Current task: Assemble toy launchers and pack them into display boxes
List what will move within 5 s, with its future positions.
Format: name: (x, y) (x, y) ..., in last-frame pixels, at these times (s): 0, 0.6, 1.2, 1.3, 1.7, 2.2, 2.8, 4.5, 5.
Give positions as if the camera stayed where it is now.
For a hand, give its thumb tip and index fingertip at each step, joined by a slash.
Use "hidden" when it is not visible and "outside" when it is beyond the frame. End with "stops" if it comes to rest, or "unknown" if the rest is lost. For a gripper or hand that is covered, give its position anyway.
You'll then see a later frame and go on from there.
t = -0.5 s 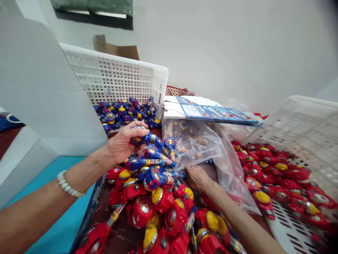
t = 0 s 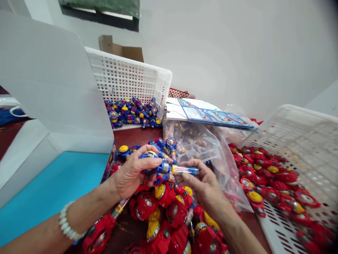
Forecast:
blue toy launcher body: (152, 162) (150, 169) (152, 170) (152, 172) (151, 165) (150, 164) (149, 154) hidden hidden
clear candy tube with blue cap: (185, 171) (183, 187) (177, 180) (180, 181) (175, 178) (175, 174) (170, 164) hidden hidden
left hand: (159, 158)/(155, 152) (165, 173)/(161, 162) (159, 163)/(156, 157) (158, 163)/(156, 159) (164, 167)/(158, 158) (160, 160)/(156, 155) (156, 151)/(153, 147) unknown
right hand: (186, 172)/(189, 166) (177, 189)/(175, 181) (180, 187)/(176, 175) (182, 187)/(177, 178) (179, 176)/(176, 186) (180, 173)/(175, 171) (174, 161)/(173, 168) unknown

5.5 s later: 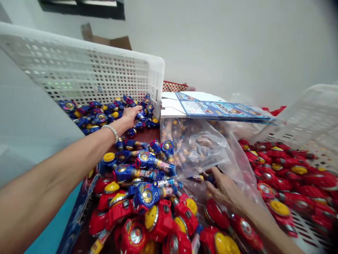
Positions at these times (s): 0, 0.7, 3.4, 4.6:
clear candy tube with blue cap: (210, 179) (180, 207) hidden hidden
blue toy launcher body: hidden hidden (138, 125) (150, 176)
clear candy tube with blue cap: hidden hidden (212, 180) (181, 212)
right hand: (208, 182)/(204, 176) (175, 212)/(177, 195) (216, 186)/(217, 187) (177, 232)/(171, 212)

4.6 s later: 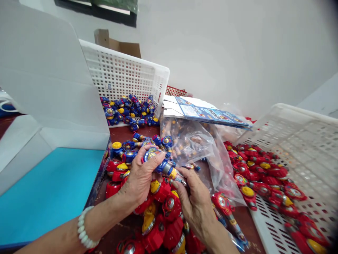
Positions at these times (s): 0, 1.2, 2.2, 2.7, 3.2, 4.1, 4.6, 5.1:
blue toy launcher body: (155, 159) (153, 152) (157, 139) stops
clear candy tube with blue cap: (178, 177) (176, 170) (164, 147) (168, 152) stops
blue toy launcher body: hidden hidden hidden hidden (144, 110) (163, 153) (157, 147) (161, 145)
clear candy tube with blue cap: hidden hidden hidden (190, 166) (192, 168) (185, 158) (180, 153) (181, 150)
left hand: (165, 152)/(157, 148) (165, 148)/(157, 141) (146, 107)/(141, 102) unknown
right hand: (177, 182)/(174, 171) (174, 174)/(173, 169) (170, 142)/(167, 145) (195, 163)/(191, 164) (191, 166)/(190, 163) (190, 153)/(186, 160) (186, 151)/(185, 157) (188, 147)/(185, 154)

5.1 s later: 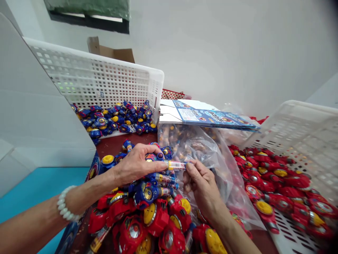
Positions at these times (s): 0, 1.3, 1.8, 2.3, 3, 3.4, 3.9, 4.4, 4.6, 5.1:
blue toy launcher body: (154, 159) (150, 156) (144, 147) stops
clear candy tube with blue cap: (178, 166) (170, 164) (159, 163) (155, 164) stops
blue toy launcher body: hidden hidden hidden hidden hidden (160, 166) (153, 202) (147, 197) (146, 197) (147, 191)
clear candy tube with blue cap: hidden hidden hidden (199, 177) (198, 179) (198, 187) (188, 211) (183, 202) (176, 202) (179, 194)
left hand: (168, 165)/(163, 162) (161, 160)/(161, 154) (150, 125)/(149, 123) (139, 133)/(138, 124) unknown
right hand: (186, 164)/(184, 172) (178, 162)/(180, 175) (166, 165)/(163, 168) (205, 176)/(203, 179) (201, 178)/(200, 174) (205, 194)/(198, 186) (195, 231)/(185, 217) (186, 210)/(183, 209) (185, 202)/(183, 214) (184, 200)/(182, 207)

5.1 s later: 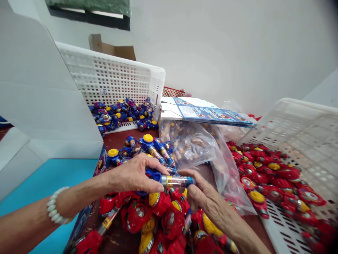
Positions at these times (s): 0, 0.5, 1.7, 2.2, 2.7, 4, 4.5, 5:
blue toy launcher body: (151, 179) (144, 178) (141, 148) stops
clear candy tube with blue cap: (180, 181) (173, 181) (161, 152) stops
blue toy launcher body: hidden hidden (147, 122) (141, 118) (152, 108) (137, 218) (147, 216) (143, 226)
clear candy tube with blue cap: hidden hidden hidden hidden (189, 172) (178, 193) (181, 206) (176, 223)
left hand: (163, 191)/(168, 180) (157, 189)/(160, 180) (150, 125)/(147, 123) (145, 113)/(145, 115) (154, 104)/(153, 103) (153, 214)/(155, 195) (157, 227)/(171, 207) (153, 236)/(169, 222)
right hand: (185, 182)/(183, 189) (183, 180)/(178, 183) (204, 169)/(200, 167) (174, 156)/(174, 146) (191, 171)/(189, 172) (176, 192)/(183, 181) (179, 201)/(178, 205) (175, 218)/(174, 225)

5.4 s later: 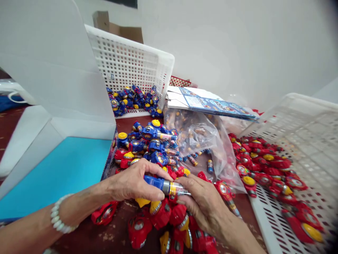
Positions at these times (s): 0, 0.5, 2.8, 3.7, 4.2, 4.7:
blue toy launcher body: hidden hidden hidden (151, 115) (145, 115) (154, 95)
clear candy tube with blue cap: hidden hidden hidden hidden (197, 156) (207, 155)
left hand: (163, 199)/(171, 185) (160, 194)/(174, 188) (156, 115)/(159, 109) (153, 118)/(153, 115) (149, 117)/(147, 114) (159, 84)/(157, 89)
right hand: (180, 197)/(173, 185) (181, 192)/(178, 195) (195, 161)/(188, 155) (195, 160)/(188, 152) (197, 160)/(196, 151) (207, 149)/(206, 150)

